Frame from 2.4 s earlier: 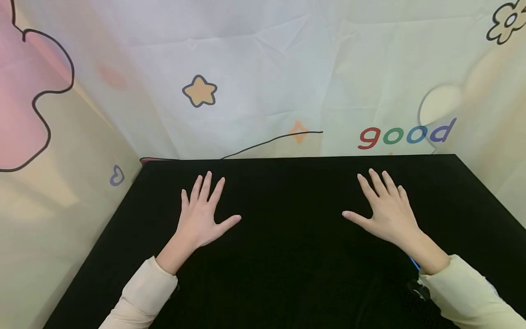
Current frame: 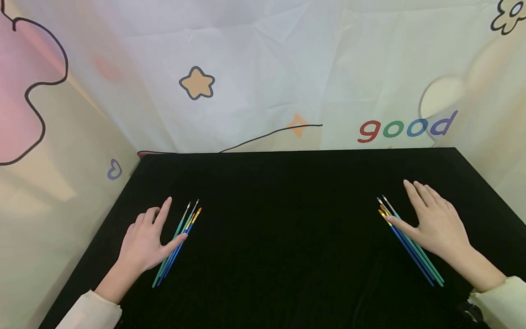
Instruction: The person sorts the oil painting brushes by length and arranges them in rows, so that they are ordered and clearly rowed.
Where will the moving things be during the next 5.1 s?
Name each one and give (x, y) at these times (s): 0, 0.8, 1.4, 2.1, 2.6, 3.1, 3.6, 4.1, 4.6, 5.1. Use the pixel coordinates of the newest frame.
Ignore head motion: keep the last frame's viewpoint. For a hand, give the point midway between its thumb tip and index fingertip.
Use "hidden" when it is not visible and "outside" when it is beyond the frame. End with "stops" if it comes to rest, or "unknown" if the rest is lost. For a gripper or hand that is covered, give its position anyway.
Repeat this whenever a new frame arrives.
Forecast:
left hand: (187, 213) (181, 214) (185, 221) (188, 222) (186, 221) (187, 223) (186, 224) stops
right hand: (390, 195) (398, 202) (399, 210) (398, 219) (399, 220) (398, 220) (396, 220) (396, 219) (399, 218) (401, 219)

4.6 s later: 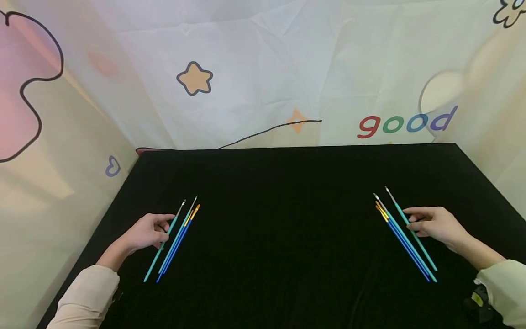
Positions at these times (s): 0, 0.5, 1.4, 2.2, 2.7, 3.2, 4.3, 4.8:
teal paintbrush: (164, 241) (166, 241) (166, 241) (166, 241) (165, 241) (163, 239) (177, 227) (186, 220)
teal paintbrush: (412, 228) (412, 229) (412, 230) (409, 229) (415, 223) (421, 222) (410, 211) (393, 207)
left hand: (181, 223) (182, 222) (182, 222) (182, 222) (182, 222) (179, 220) (192, 208) (198, 203)
right hand: (398, 214) (400, 215) (403, 215) (398, 219) (405, 213) (407, 210) (396, 200) (383, 197)

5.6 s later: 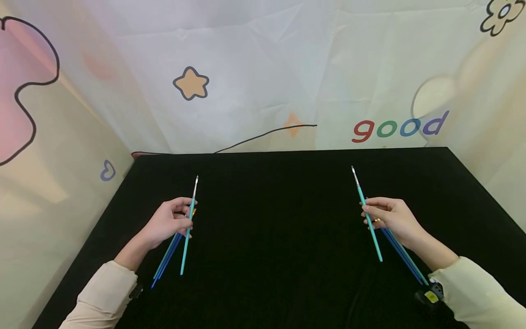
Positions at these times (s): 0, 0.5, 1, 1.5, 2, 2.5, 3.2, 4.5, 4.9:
teal paintbrush: (190, 225) (197, 220) (204, 214) (211, 205) (221, 198) (232, 196) (246, 190) (262, 181) (266, 181)
teal paintbrush: (367, 214) (357, 212) (349, 209) (347, 209) (346, 210) (346, 210) (344, 208) (340, 203) (338, 203)
left hand: (203, 209) (209, 206) (215, 200) (221, 191) (230, 185) (240, 182) (252, 178) (266, 171) (269, 171)
right hand: (358, 202) (348, 201) (341, 199) (340, 199) (338, 201) (338, 201) (336, 200) (332, 195) (331, 194)

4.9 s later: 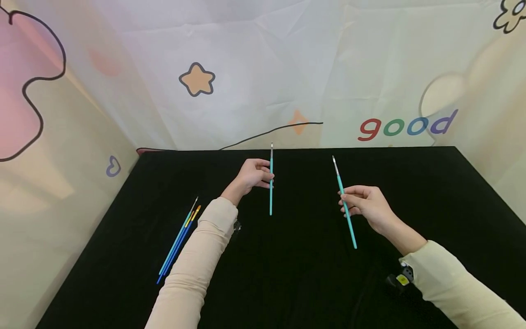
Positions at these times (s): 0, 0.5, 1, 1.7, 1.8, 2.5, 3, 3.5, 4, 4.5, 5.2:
teal paintbrush: (271, 179) (274, 180) (274, 182) (274, 187) stops
teal paintbrush: (344, 202) (344, 203) (343, 202) (341, 201) (340, 200) (318, 191) (306, 189) (302, 188) (295, 189) (292, 187) (287, 189)
left hand: (274, 169) (277, 170) (278, 174) (277, 179) (277, 179) (277, 182) stops
right hand: (337, 193) (337, 193) (336, 192) (334, 191) (333, 191) (313, 183) (303, 181) (300, 181) (293, 181) (290, 181) (286, 183)

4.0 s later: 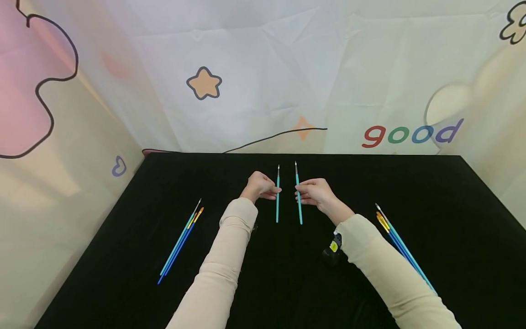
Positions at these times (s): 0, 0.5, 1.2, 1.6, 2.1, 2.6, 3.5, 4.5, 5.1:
teal paintbrush: (298, 193) (296, 191) (291, 194) stops
left hand: (281, 187) (281, 187) (281, 188) (282, 188) (282, 190) (282, 189) (280, 192) (278, 195) (277, 197)
right hand: (296, 185) (294, 185) (289, 187) (289, 189) (289, 191) (292, 190) (300, 192) (308, 197) (312, 199)

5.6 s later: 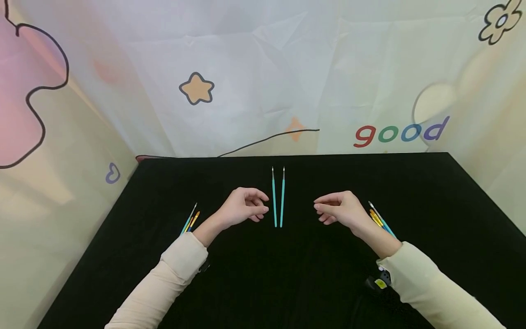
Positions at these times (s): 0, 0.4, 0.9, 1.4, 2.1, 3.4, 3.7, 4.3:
left hand: (270, 203) (269, 206) (262, 210) (252, 212) (238, 211) (204, 214) (199, 215) (192, 216)
right hand: (315, 202) (320, 203) (325, 205) (331, 208) (345, 205) (374, 203) (377, 204) (377, 208)

